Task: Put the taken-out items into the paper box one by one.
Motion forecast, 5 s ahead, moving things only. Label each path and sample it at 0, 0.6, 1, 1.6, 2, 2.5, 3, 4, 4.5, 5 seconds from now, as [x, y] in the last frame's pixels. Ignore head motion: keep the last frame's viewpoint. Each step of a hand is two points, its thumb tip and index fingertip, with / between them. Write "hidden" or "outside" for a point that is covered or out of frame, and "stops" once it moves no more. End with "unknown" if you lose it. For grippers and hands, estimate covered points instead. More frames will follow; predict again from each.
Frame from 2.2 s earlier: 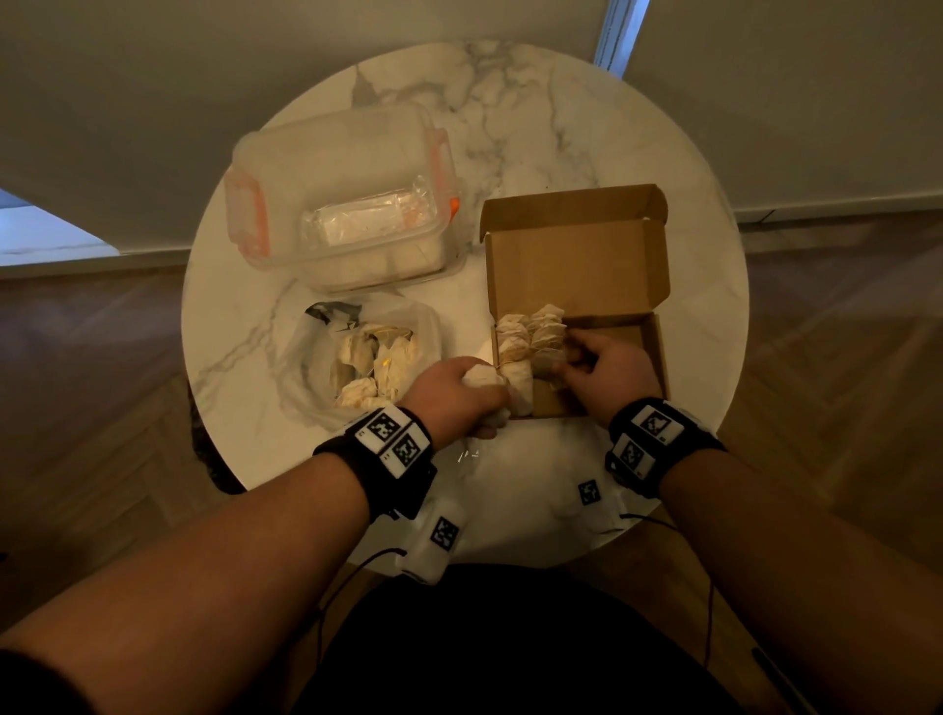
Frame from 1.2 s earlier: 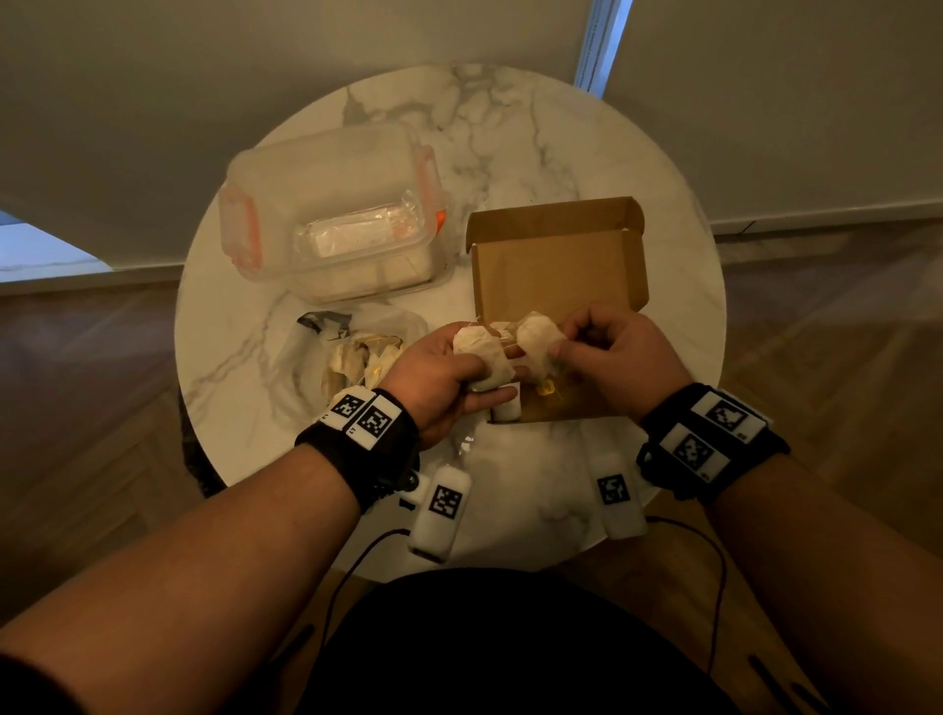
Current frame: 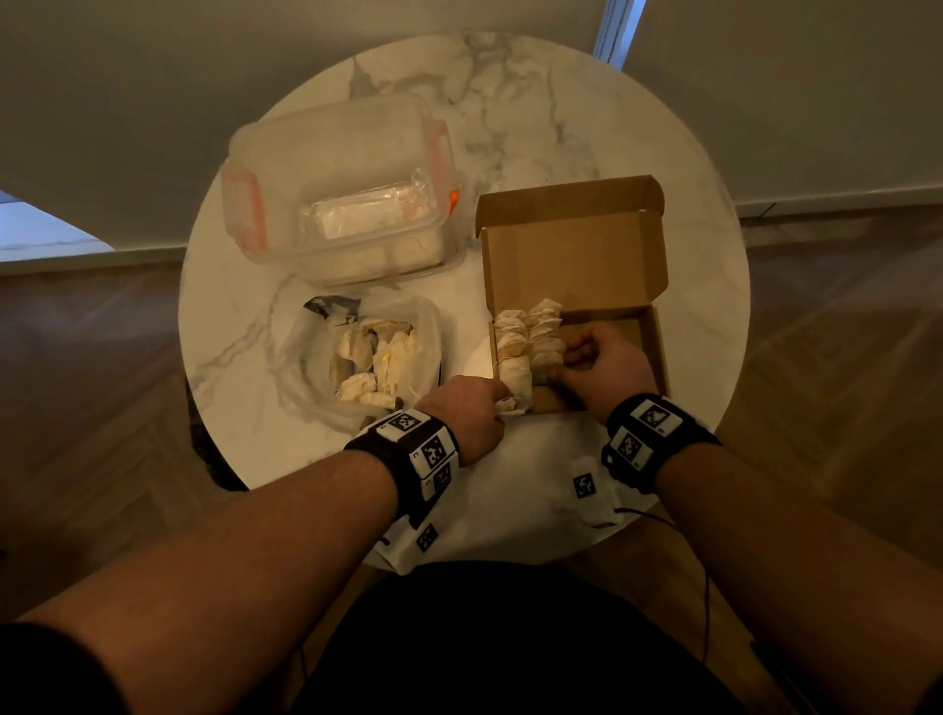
bunch of white tea bags: [505, 402] [509, 407] [504, 393] [503, 328] [478, 355] [468, 398] [503, 408] [501, 407] [511, 357] [495, 336]
white tea bag: hidden hidden hidden [535, 314] [584, 305] [683, 287] [552, 371] [548, 370] hidden hidden
left hand: [498, 413]/[511, 408] [492, 413]/[512, 406] [507, 410]/[509, 395] [537, 346]/[535, 319] [504, 371]/[496, 358] [474, 426]/[486, 409] [497, 416]/[515, 405] [495, 414]/[507, 404] [519, 374]/[523, 344] [528, 343]/[515, 325]
right hand: [548, 372]/[568, 351] [545, 369]/[548, 348] [555, 377]/[569, 309] [541, 324]/[543, 309] [596, 300]/[599, 293] [704, 269]/[711, 263] [552, 378]/[559, 368] [541, 388]/[549, 330] [543, 340]/[549, 337] [553, 319]/[554, 300]

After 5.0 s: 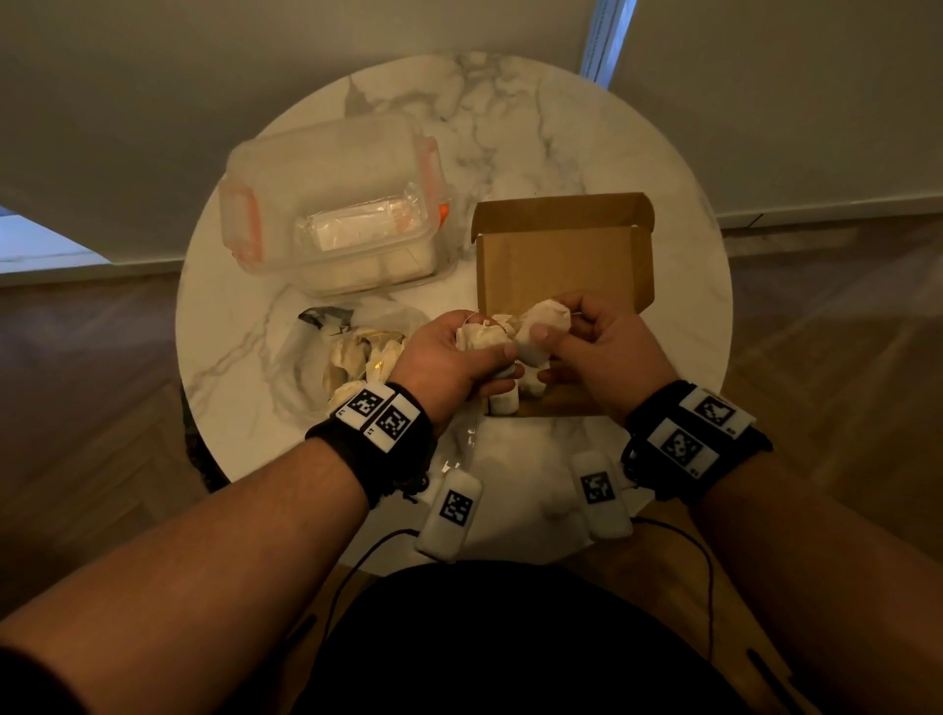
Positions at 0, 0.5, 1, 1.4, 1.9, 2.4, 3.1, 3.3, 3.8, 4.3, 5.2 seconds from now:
bunch of white tea bags: [483, 343] [485, 404] [493, 413] [498, 411] [500, 411] [499, 363] [498, 393] [503, 411] [500, 415] [504, 417] hidden
white tea bag: [542, 329] [545, 387] [538, 385] [543, 385] [542, 382] hidden hidden hidden hidden hidden hidden
white tea bag: hidden hidden hidden hidden hidden [543, 373] [551, 375] [550, 394] [541, 398] [545, 395] hidden
left hand: [514, 350]/[503, 333] [484, 417]/[494, 402] [482, 419]/[492, 414] [481, 420]/[495, 410] [489, 417]/[503, 409] [515, 379]/[512, 354] [498, 412]/[506, 416] [500, 422]/[501, 431] [498, 421]/[493, 434] [501, 426]/[500, 435] [543, 404]/[530, 392]
right hand: [538, 327]/[539, 309] [541, 394]/[554, 382] [531, 409]/[552, 376] [533, 400]/[549, 371] [536, 398]/[559, 378] [541, 345]/[545, 349] [568, 366]/[572, 360] [552, 387]/[553, 381] [542, 411]/[566, 362] [532, 398]/[547, 356] [540, 372]/[542, 367]

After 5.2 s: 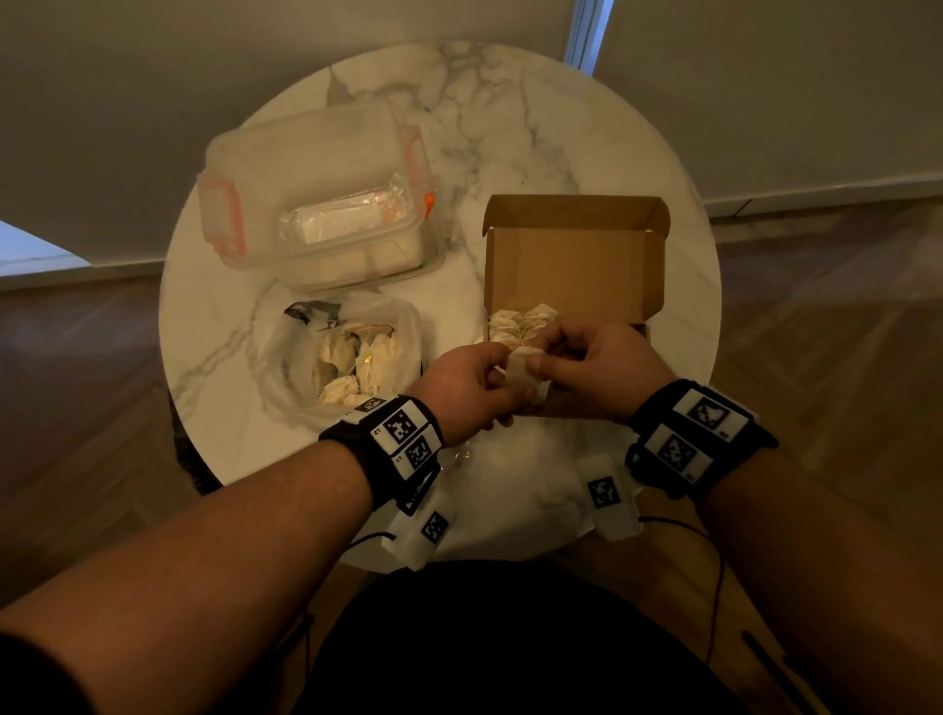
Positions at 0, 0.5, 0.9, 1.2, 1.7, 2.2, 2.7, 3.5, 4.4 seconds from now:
clear plastic bag of tea bags: [342, 355] [342, 355] [342, 355] [342, 355] [342, 355] [342, 355] [342, 355] [345, 390] [336, 384]
white tea bag: [526, 372] [537, 390] [530, 402] [529, 395] stops
left hand: [535, 393]/[522, 381] [499, 408]/[503, 404] [501, 402]/[493, 404] [502, 405]/[498, 412] [506, 404]/[497, 407] [501, 409]/[498, 403] [284, 371]/[294, 345] [316, 332]/[315, 352] [311, 370]/[326, 364]
right hand: [531, 361]/[533, 355] [544, 390]/[545, 388] [531, 417]/[529, 404] [532, 384]/[534, 377] [546, 404]/[552, 398] [575, 373]/[570, 368] [382, 360]/[368, 351] [356, 385]/[366, 350] [303, 396]/[354, 345]

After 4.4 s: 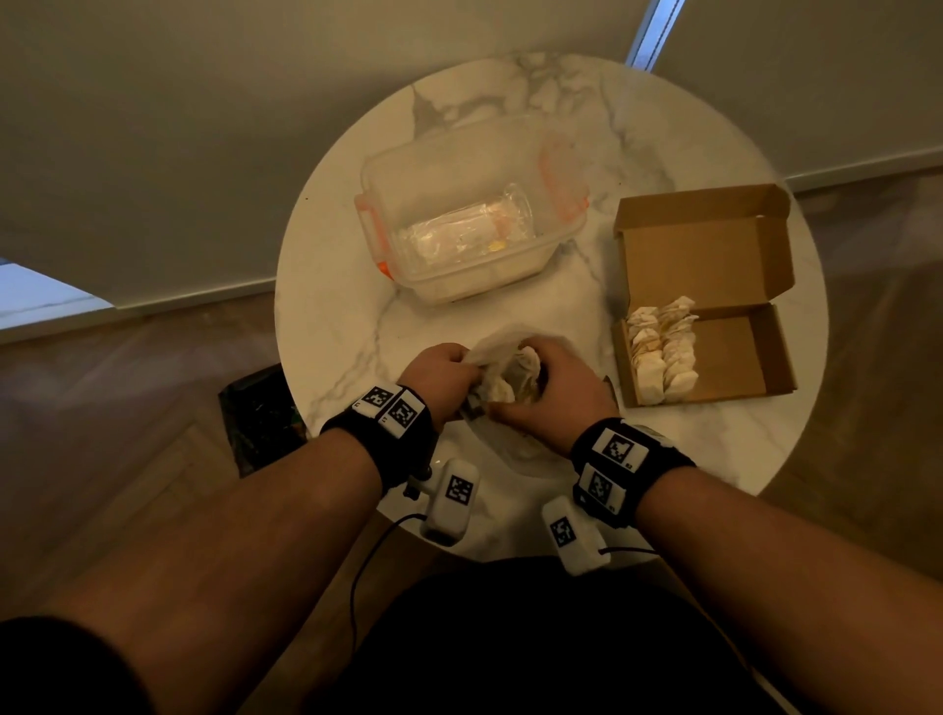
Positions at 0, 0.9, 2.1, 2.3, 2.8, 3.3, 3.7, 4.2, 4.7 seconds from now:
clear plastic bag of tea bags: [508, 391] [504, 394] [567, 375] stops
handful of white tea bags: [511, 377] [551, 380] [851, 301] [820, 308] [780, 290] [758, 306] [697, 381] [677, 417] [673, 416]
greyish tea bag: hidden hidden hidden [938, 263] [911, 221] [896, 253] [814, 299] [728, 315] [725, 306]
left hand: [480, 379]/[486, 373] [459, 379]/[467, 366] [844, 302]/[799, 288] [820, 305]/[788, 288] [807, 284]/[770, 252] [778, 301]/[751, 278] [703, 383]/[701, 358] [684, 421]/[680, 395] [683, 419]/[673, 393]
right hand: [486, 405]/[516, 352] [540, 402]/[526, 383] [852, 326]/[855, 259] [849, 280]/[845, 252] [879, 215]/[842, 214] [848, 240]/[826, 243] [765, 312]/[770, 289] [709, 322]/[711, 310] [706, 356]/[686, 323]

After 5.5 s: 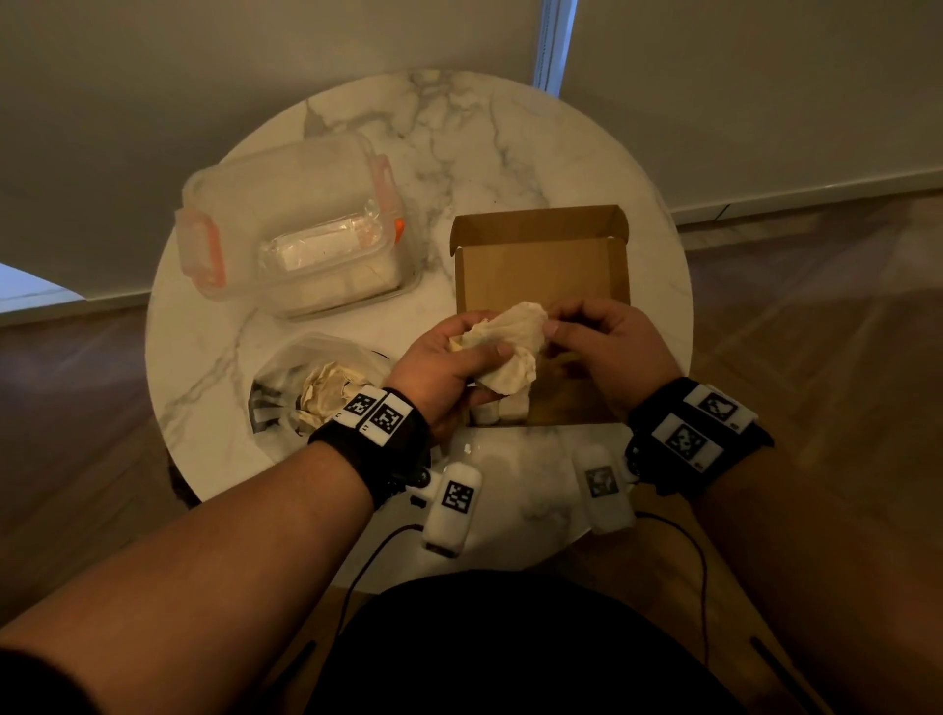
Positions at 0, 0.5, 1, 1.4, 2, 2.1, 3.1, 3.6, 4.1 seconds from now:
handful of white tea bags: [504, 348] [495, 422] [487, 449] [485, 447] [500, 379] [498, 358] [485, 429] stops
white tea bag: [528, 323] [564, 333] [538, 347] [541, 343] [541, 343] [541, 343] [541, 343] hidden hidden
white tea bag: hidden hidden hidden hidden hidden [537, 340] [556, 358] [539, 354] [539, 351]
left hand: [505, 354]/[504, 327] [501, 425]/[503, 398] [496, 450]/[497, 422] [493, 448]/[495, 421] [501, 373]/[499, 358] [500, 352]/[499, 335] [496, 434]/[496, 407] [496, 441]/[497, 412] [501, 440]/[499, 413]
right hand: [545, 326]/[542, 323] [586, 319]/[581, 320] [553, 338]/[546, 338] [551, 359]/[552, 359] [544, 345]/[544, 359] [540, 333]/[543, 345] [568, 347]/[568, 347] [545, 350]/[552, 338] [544, 388]/[531, 369]

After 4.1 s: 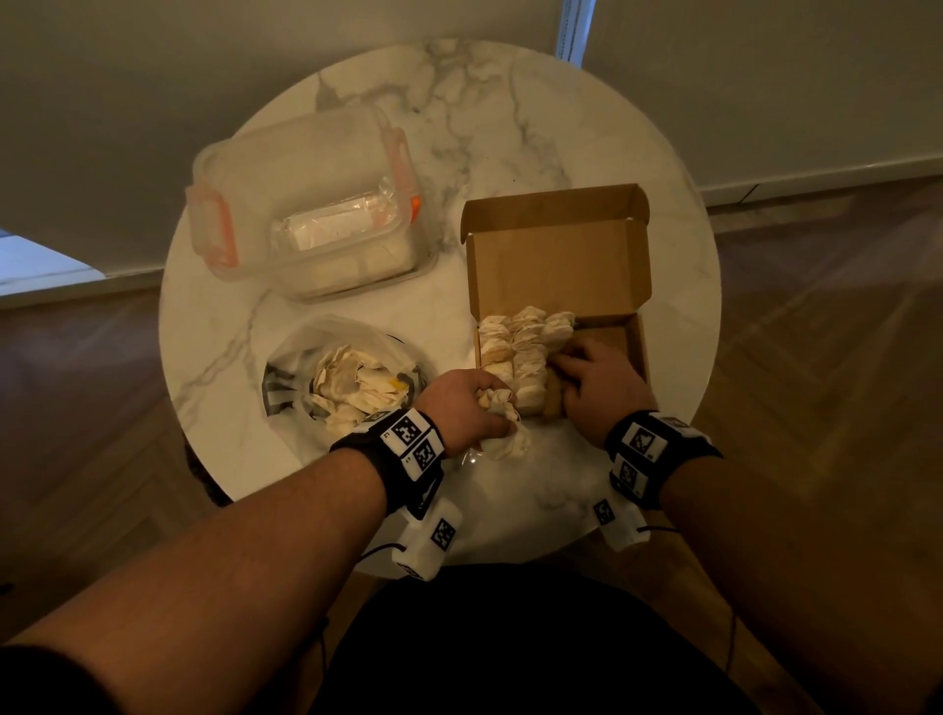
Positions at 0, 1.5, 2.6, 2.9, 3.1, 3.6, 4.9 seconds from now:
handful of white tea bags: [502, 419] [505, 415] [504, 411] [503, 404] [502, 409] [501, 346] [526, 429]
white tea bag: hidden hidden hidden hidden hidden [548, 325] [566, 353]
left hand: [517, 428]/[515, 400] [509, 433]/[519, 404] [511, 424]/[513, 397] [514, 413]/[513, 389] [515, 420]/[513, 394] [511, 354]/[508, 328] [530, 438]/[534, 411]
right hand: [562, 375]/[549, 355] [571, 342]/[573, 340] [573, 386]/[549, 351] [586, 373]/[565, 364] [581, 376]/[558, 363] [544, 334]/[551, 349] [587, 337]/[578, 338]

